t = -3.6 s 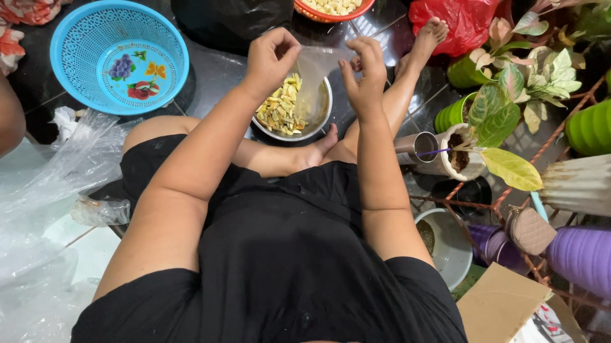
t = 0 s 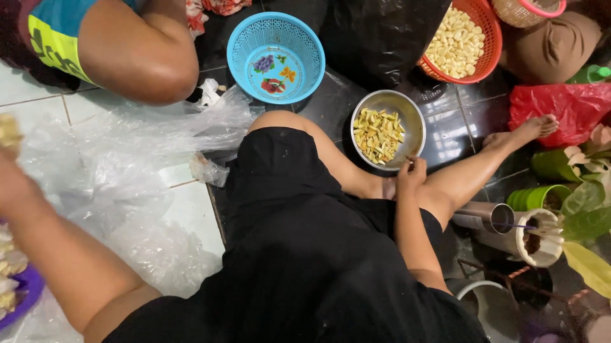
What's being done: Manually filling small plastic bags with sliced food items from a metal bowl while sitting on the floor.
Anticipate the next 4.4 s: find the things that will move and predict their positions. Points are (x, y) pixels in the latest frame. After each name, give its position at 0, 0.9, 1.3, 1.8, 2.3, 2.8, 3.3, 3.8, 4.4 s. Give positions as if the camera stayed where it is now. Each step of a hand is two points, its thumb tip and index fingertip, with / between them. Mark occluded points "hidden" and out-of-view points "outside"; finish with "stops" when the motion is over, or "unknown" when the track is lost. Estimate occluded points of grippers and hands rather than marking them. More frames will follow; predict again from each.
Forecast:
small clear plastic bag of sliced food: hidden (389, 162) (424, 153) (451, 123) (439, 112) (432, 107) (433, 105) (431, 102) (410, 113)
right hand: (409, 159)/(407, 156) (393, 166)/(392, 149) (431, 156)/(435, 153) (446, 126)/(462, 112) (427, 115)/(445, 98) (446, 107)/(447, 106) (453, 101)/(454, 104) (461, 97)/(462, 98) (451, 149)/(446, 146)

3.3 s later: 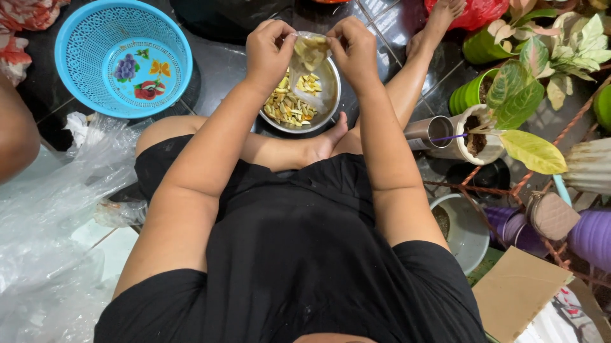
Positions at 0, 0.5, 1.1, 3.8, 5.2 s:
small clear plastic bag of sliced food: (309, 53) (302, 52) (287, 73) hidden hidden
small clear plastic bag of sliced food: hidden hidden hidden outside (279, 162)
left hand: (294, 35)/(294, 41) (289, 30)/(294, 35) (249, 53)/(279, 68) outside (260, 163)/(264, 148)
right hand: (330, 39)/(330, 43) (333, 32)/(333, 33) (329, 107)/(324, 105) (288, 132)/(286, 131) (280, 176)/(275, 152)

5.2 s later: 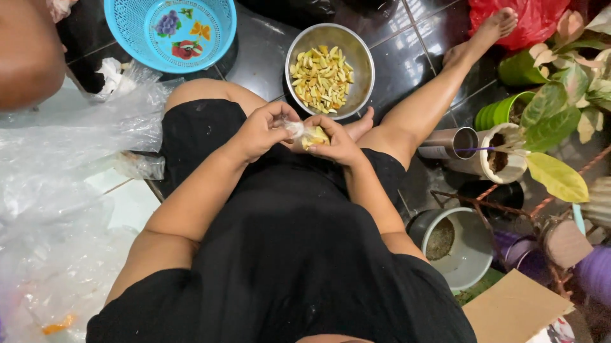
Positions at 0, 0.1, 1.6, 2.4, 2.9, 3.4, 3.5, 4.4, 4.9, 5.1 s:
small clear plastic bag of sliced food: (309, 135) (311, 136) (368, 96) (355, 62) (350, 54) (347, 58) (346, 59) (352, 45) (238, 25) (128, 59)
left hand: (292, 132)/(299, 117) (290, 131)/(300, 120) (258, 86)/(263, 86) (350, 56)/(349, 49) (339, 47)/(337, 40) (340, 42)/(339, 45) (340, 41)/(340, 46) (350, 19)/(354, 26) (132, 17)/(129, 16) (23, 89)/(28, 88)
right hand: (307, 150)/(305, 127) (308, 149)/(307, 126) (368, 105)/(386, 84) (351, 69)/(359, 28) (360, 55)/(365, 46) (365, 55)/(365, 52) (367, 53)/(370, 56) (395, 26)/(391, 23) (364, 90)/(366, 83) (367, 93)/(368, 86)

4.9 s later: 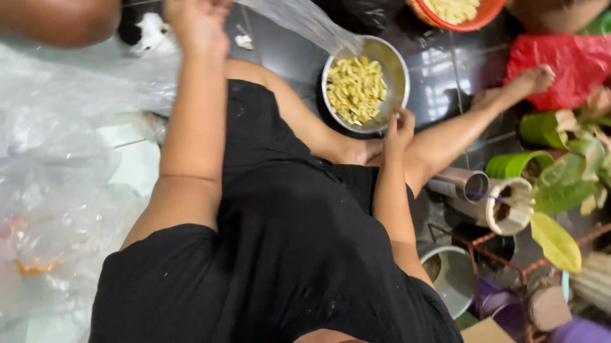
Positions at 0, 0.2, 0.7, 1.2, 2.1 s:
small clear plastic bag of sliced food: (296, 19) (177, 23) hidden hidden hidden
small crinkled clear plastic packet: (145, 126) (145, 126) (145, 126) (145, 126) (166, 125)
left hand: outside (66, 27)/(70, 26) (70, 74)/outside (164, 70)/(119, 43) (164, 133)/(156, 118)
right hand: (396, 113)/(400, 107) (396, 116)/(399, 109) (388, 115)/(390, 109) (386, 114)/(385, 109) (381, 114)/(381, 109)

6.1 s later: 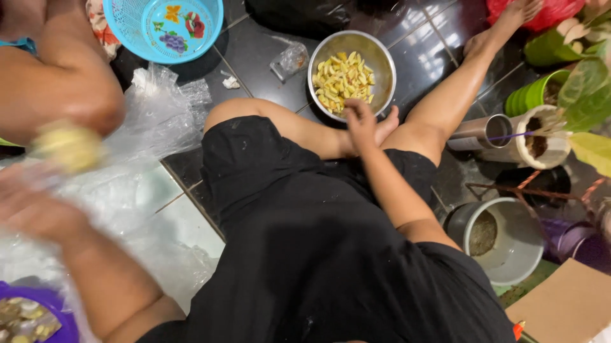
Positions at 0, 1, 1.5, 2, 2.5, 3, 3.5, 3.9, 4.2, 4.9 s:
small clear plastic bag of sliced food: hidden (349, 107) (367, 92) (393, 82) (381, 67) (375, 55) (382, 52) (387, 44) (387, 43) (377, 39)
right hand: (346, 110)/(344, 102) (346, 110)/(341, 101) (392, 88)/(373, 79) (385, 92)/(405, 65) (375, 84)/(387, 52) (390, 59)/(391, 46) (405, 38)/(405, 43) (417, 25)/(415, 31) (420, 20)/(417, 26) (434, 54)/(429, 47)

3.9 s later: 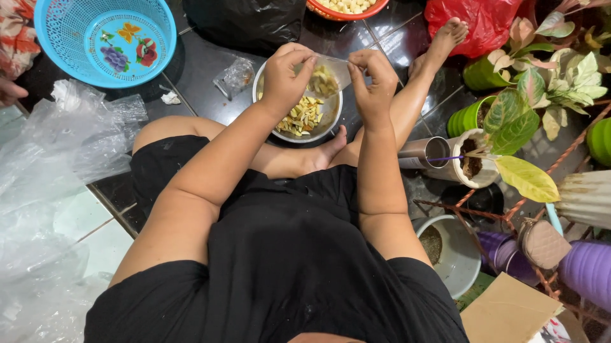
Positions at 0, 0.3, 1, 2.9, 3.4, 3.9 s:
small clear plastic bag of sliced food: (326, 77) (325, 77) (309, 77) hidden hidden hidden
left hand: (313, 57)/(318, 59) (316, 55)/(320, 56) (263, 85)/(294, 87) unknown
right hand: (351, 62)/(350, 68) (353, 58)/(351, 63) (362, 95)/(358, 86) (301, 135)/(297, 132) (297, 136)/(295, 133) (291, 130)/(288, 129)

